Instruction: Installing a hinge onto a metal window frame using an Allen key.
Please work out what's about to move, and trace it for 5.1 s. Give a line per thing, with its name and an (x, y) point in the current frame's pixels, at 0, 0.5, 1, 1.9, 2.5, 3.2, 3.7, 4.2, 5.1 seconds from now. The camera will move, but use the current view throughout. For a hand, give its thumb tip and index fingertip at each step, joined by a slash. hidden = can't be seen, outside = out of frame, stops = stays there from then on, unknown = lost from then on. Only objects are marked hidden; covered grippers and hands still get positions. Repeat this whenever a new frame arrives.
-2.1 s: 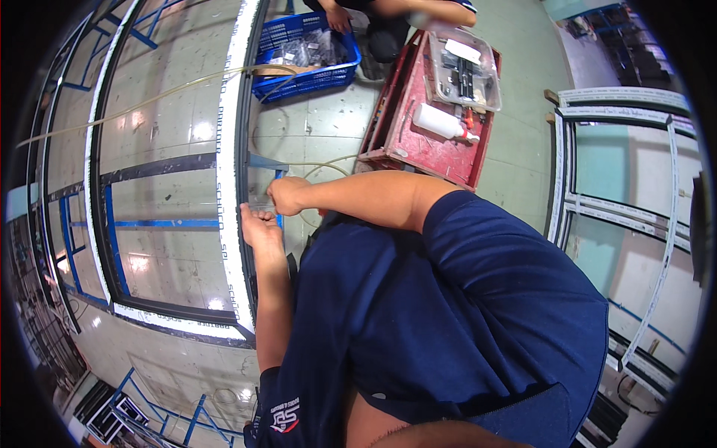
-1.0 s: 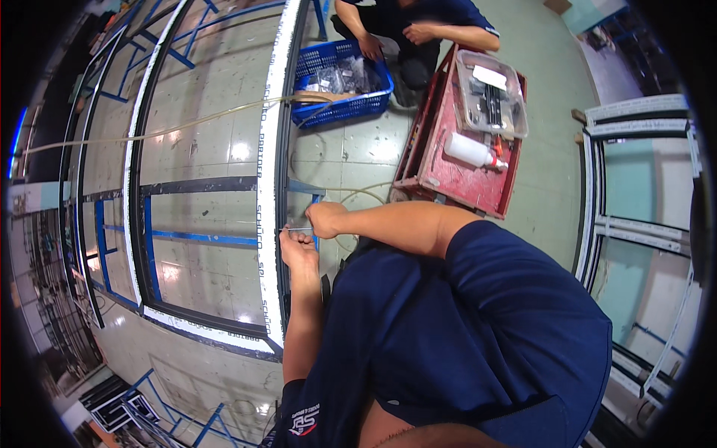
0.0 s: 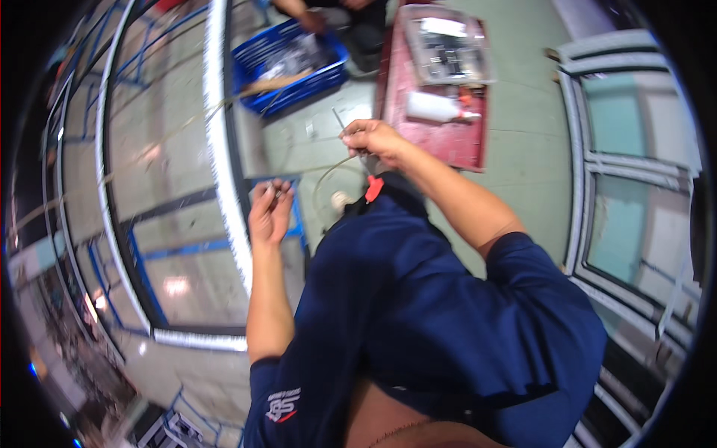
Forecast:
silver Allen key: (341, 122) (475, 78) hidden hidden hidden hidden hidden hidden hidden
black hinge: (447, 59) (447, 59) (447, 59) (448, 48) (362, 129) (300, 194) (303, 195) (305, 190) (293, 192)
small silver screw: (270, 189) (336, 166) (368, 195) (356, 195) (306, 207) hidden hidden (313, 205) (305, 195)
left hand: (269, 191)/(269, 185) (338, 172)/(332, 166) (368, 195)/(364, 192) (352, 192)/(356, 194) (309, 211)/(308, 201) (272, 219)/(280, 210) (293, 214)/(295, 211) (315, 222)/(310, 208) (307, 218)/(301, 198)
right hand: (343, 139)/(342, 138) (473, 83)/(472, 84) (447, 63)/(452, 63) (445, 46)/(450, 51) (368, 127)/(365, 127) (314, 183)/(312, 183) (319, 188)/(315, 183) (322, 188)/(319, 180) (315, 185)/(316, 185)

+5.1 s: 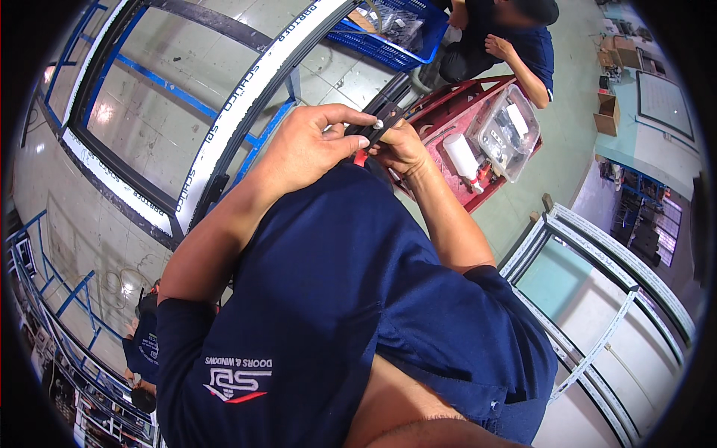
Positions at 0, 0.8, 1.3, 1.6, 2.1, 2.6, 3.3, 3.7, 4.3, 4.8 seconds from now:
silver Allen key: hidden hidden (417, 101) (441, 121) hidden hidden (522, 124) (487, 160) (423, 209) (426, 204)
black hinge: (382, 112) (378, 110) (372, 108) (412, 123) (456, 150) (470, 168) (464, 190) (427, 209) (382, 231) (389, 230)
silver backing plate with holes: hidden hidden (499, 137) (499, 137) (499, 137) (505, 134) (516, 129) (439, 173) (373, 222) (385, 216)
small silver screw: (379, 124) (363, 108) hidden hidden hidden hidden hidden (415, 193) (376, 212) (385, 210)
left hand: (361, 143)/(368, 123) (354, 135)/(358, 109) (349, 105)/(344, 101) (402, 105)/(389, 107) (450, 138)/(444, 132) (455, 166)/(465, 155) (443, 194)/(448, 176) (414, 212)/(405, 189) (373, 237)/(359, 210) (387, 234)/(374, 210)
right hand: (371, 124)/(369, 124) (382, 116)/(377, 113) (373, 118)/(379, 110) (413, 133)/(412, 124) (491, 136)/(491, 132) (486, 140)/(490, 132) (509, 130)/(510, 131) (450, 182)/(446, 172) (401, 231)/(393, 215) (410, 229)/(401, 211)

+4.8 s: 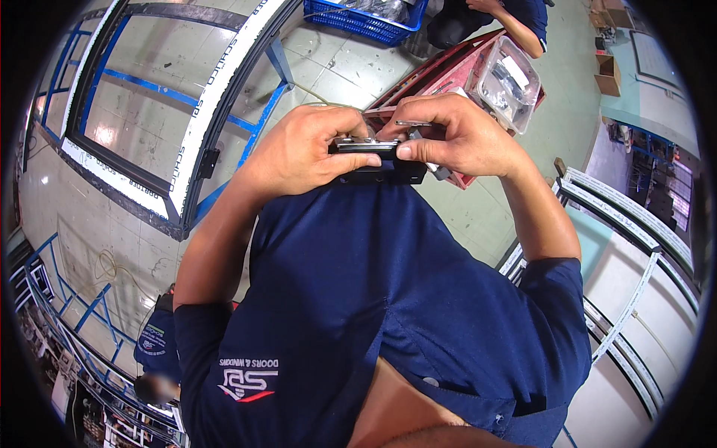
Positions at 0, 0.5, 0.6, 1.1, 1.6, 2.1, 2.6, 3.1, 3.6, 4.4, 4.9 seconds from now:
silver Allen key: (413, 123) (418, 116) (420, 118) (407, 140) (395, 161) (396, 190) (417, 177) (403, 182) (398, 192) (347, 155) (322, 163)
black hinge: (376, 160) (380, 159) (381, 159) (379, 162) (374, 157) (354, 159) (370, 141) (376, 138) (374, 139) (372, 148) (358, 158)
silver backing plate with holes: (369, 142) (373, 134) (374, 134) (371, 147) (372, 138) (365, 144) (377, 162) (376, 167) (376, 168) (399, 156) (366, 174)
small silver screw: (370, 139) (370, 141) (370, 142) (370, 144) (372, 135) (369, 143) (382, 161) (381, 166) hidden hidden hidden
left hand: (375, 165)/(358, 141) (377, 147)/(371, 131) (378, 149)/(370, 132) (367, 160)/(360, 142) (366, 151)/(356, 137) (362, 172)/(344, 149) (333, 150)/(339, 125) (336, 156)/(343, 135) (330, 153)/(335, 130) (340, 148)/(348, 119) (336, 154)/(348, 128)
right hand: (399, 152)/(387, 138) (403, 139)/(393, 128) (402, 139)/(394, 129) (396, 158)/(390, 146) (393, 155)/(386, 137) (392, 158)/(385, 143) (400, 172)/(399, 150) (394, 171)/(396, 155) (398, 171)/(393, 153) (401, 149)/(380, 148) (359, 159)/(339, 143)

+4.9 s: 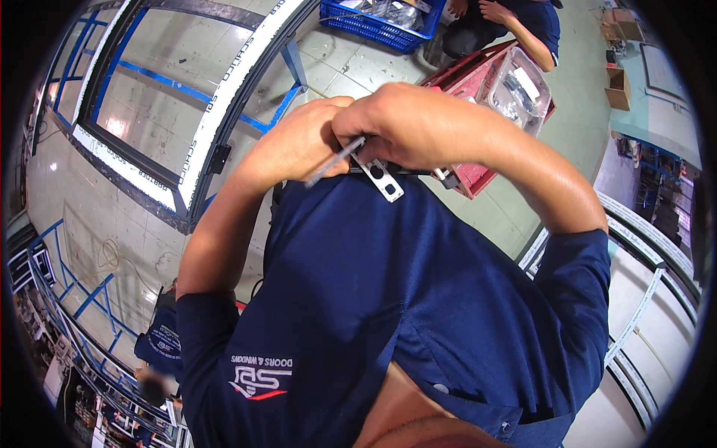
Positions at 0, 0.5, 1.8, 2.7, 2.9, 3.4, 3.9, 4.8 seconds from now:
silver Allen key: (335, 161) (377, 210) (397, 154) (397, 126) (400, 134) (412, 191) (407, 204) (408, 194)
black hinge: (370, 160) (371, 141) (357, 152) (372, 152) (373, 157) (369, 157) (367, 159) (370, 142)
silver backing plate with holes: (378, 175) (371, 169) (362, 130) (369, 131) (370, 136) (369, 148) (370, 159) (371, 159)
left hand: (348, 155)/(361, 130) (352, 149)/(353, 132) (364, 150)/(342, 142) (353, 143)/(340, 134) (351, 148)/(344, 134) (345, 163)/(355, 138) (350, 176)/(348, 150) (349, 162)/(348, 126)
right hand: (371, 159)/(352, 143) (402, 193)/(376, 161) (397, 141)/(371, 123) (385, 139)/(383, 126) (385, 144)/(383, 131) (393, 159)/(390, 143) (398, 171)/(393, 156) (404, 166)/(398, 150)

